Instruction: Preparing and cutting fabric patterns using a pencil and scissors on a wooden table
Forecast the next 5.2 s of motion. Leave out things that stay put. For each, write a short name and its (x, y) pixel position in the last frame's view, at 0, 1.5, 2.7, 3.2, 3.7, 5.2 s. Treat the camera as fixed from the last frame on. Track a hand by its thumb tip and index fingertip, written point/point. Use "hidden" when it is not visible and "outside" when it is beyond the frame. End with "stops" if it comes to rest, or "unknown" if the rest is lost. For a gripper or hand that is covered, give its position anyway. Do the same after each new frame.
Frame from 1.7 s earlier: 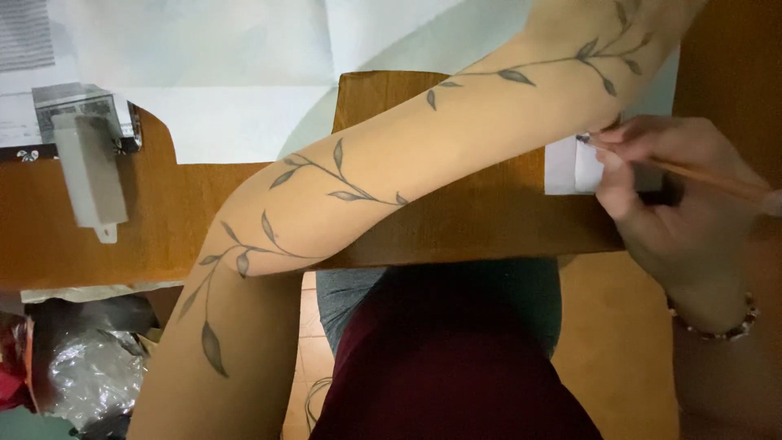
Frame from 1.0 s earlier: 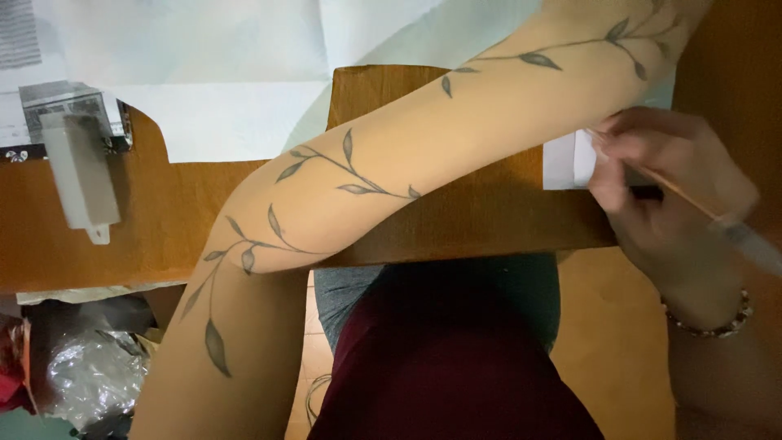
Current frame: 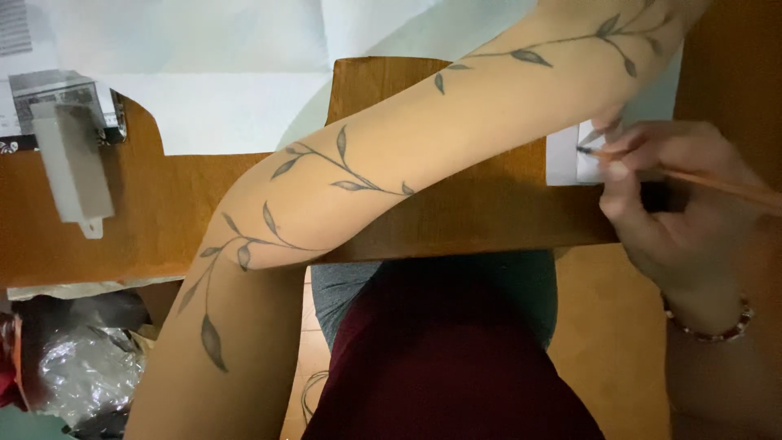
orange ballpoint pen: (690, 178) hidden hidden hidden hidden outside
long white paper strip: (590, 154) (614, 92) hidden outside (465, 30) (55, 201)
left hand: (646, 89)/(615, 115) (594, 167)/(627, 36) (568, 297)/(528, 327) (577, 34)/(537, 74) (525, 315)/(546, 265) (158, 200)/(101, 147)
right hand: (613, 158)/(618, 164) outside unknown

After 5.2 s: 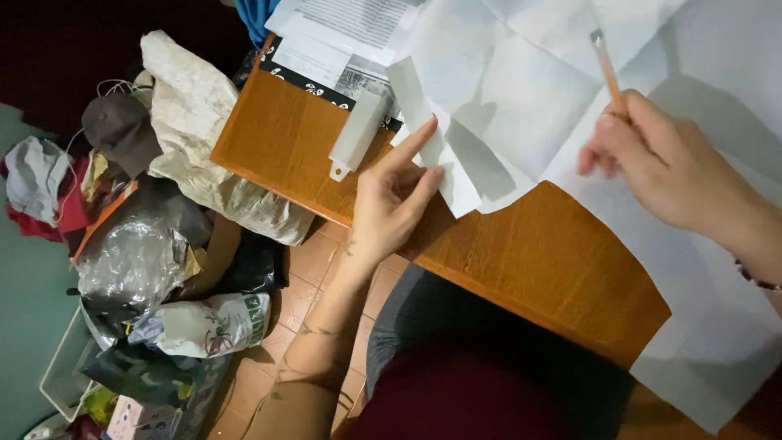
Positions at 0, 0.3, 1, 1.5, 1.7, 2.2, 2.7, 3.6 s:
orange ballpoint pen: (610, 79) (587, 153) outside stops
long white paper strip: (433, 137) (423, 109) (305, 113) (299, 122) stops
left hand: (439, 169)/(435, 119) (418, 133)/(431, 118) (358, 117)/(353, 99) (626, 283)/(656, 269) (644, 308)/(671, 299) unknown
right hand: (597, 126)/(615, 162) (613, 166)/(611, 197) outside outside outside outside outside outside

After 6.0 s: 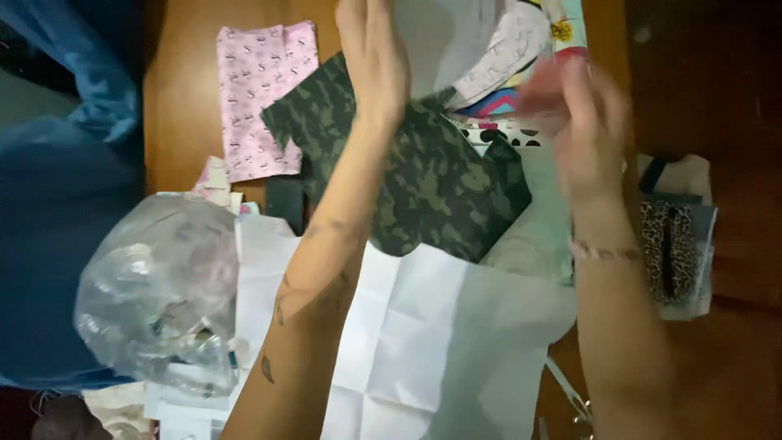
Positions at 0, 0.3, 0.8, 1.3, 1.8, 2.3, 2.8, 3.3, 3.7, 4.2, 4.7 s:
stack of oval paper patterns: (446, 43) (520, 331) outside outside outside outside outside outside outside outside outside
left hand: outside/(388, 31) (474, 369)/(513, 376) outside/(429, 433) outside outside outside outside outside outside outside outside
right hand: (579, 73)/(527, 82) (565, 303)/(484, 283) outside/(485, 436) outside outside outside outside outside outside (565, 406)/(560, 392) outside

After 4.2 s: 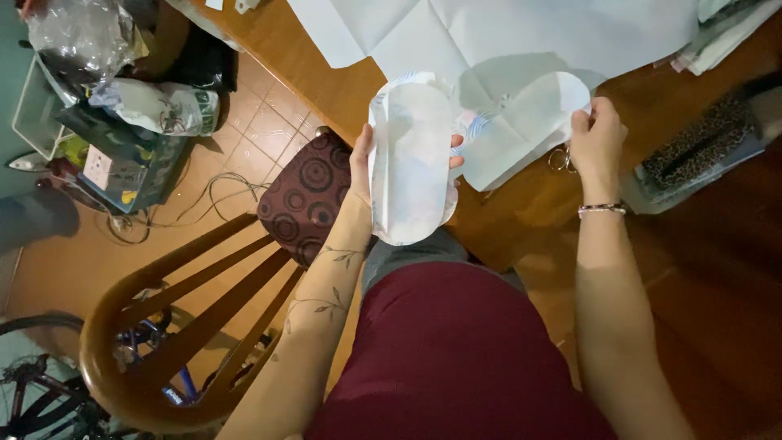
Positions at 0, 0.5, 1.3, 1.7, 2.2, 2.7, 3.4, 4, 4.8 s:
stack of oval paper patterns: (414, 159) (452, 177) (416, 142) (453, 157) (465, 161) (470, 178) (406, 142) (497, 146) (504, 149)
left hand: (373, 121)/(439, 119) (431, 126)/(462, 141) (407, 129)/(437, 135) (449, 166)/(455, 172) (455, 158)/(460, 169) (457, 169)/(471, 181) (387, 102)/(437, 111) (476, 134)/(476, 136) (467, 137)/(466, 138)
right hand: (579, 116)/(583, 108) (477, 146)/(501, 109) (539, 131)/(555, 119) (505, 127)/(523, 90) (497, 140)/(510, 135) (508, 121)/(503, 134) (547, 123)/(565, 105) (519, 124)/(535, 122) (551, 130)/(561, 127)

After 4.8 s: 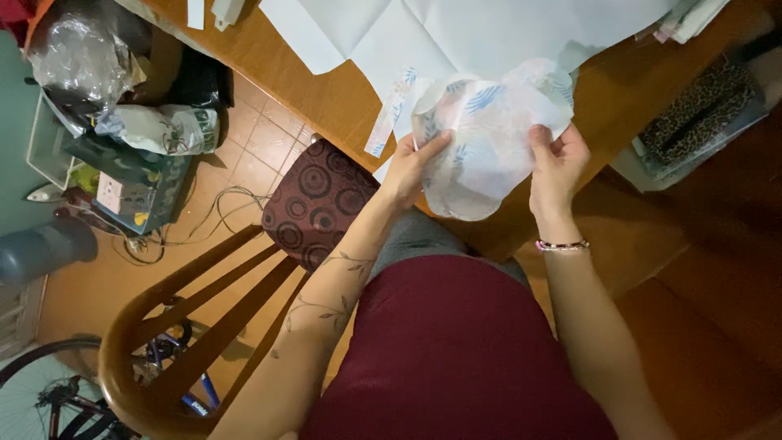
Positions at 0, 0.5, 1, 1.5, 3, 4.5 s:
stack of oval paper patterns: (486, 144) (415, 120) (476, 146) (480, 132) (470, 148) (513, 144)
left hand: (449, 136)/(449, 137) (391, 109)/(389, 109) (456, 131)/(455, 132) (447, 122)/(447, 126) (446, 161)/(442, 160) (487, 130)/(486, 108)
right hand: (531, 122)/(541, 117) (538, 119)/(564, 123) (516, 134)/(525, 130) (520, 143)/(526, 138) (522, 138)/(508, 142) (511, 153)/(526, 151)

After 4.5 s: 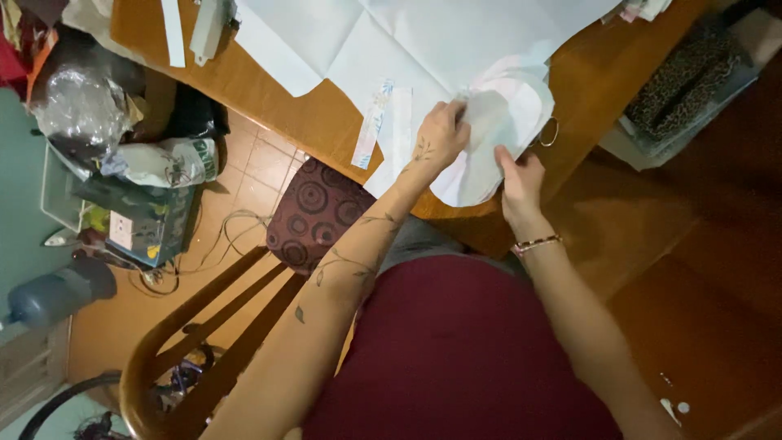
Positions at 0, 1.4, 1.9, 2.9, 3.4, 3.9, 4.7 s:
stack of oval paper patterns: (492, 137) (510, 113) outside outside outside outside outside
left hand: (467, 126)/(463, 105) (481, 98)/(476, 94) outside (516, 11)/outside (515, 10)/outside (501, 28)/outside (385, 127)/(368, 117)
right hand: (492, 147)/(508, 143) (508, 116)/(541, 99) outside outside outside outside (400, 126)/(398, 90)

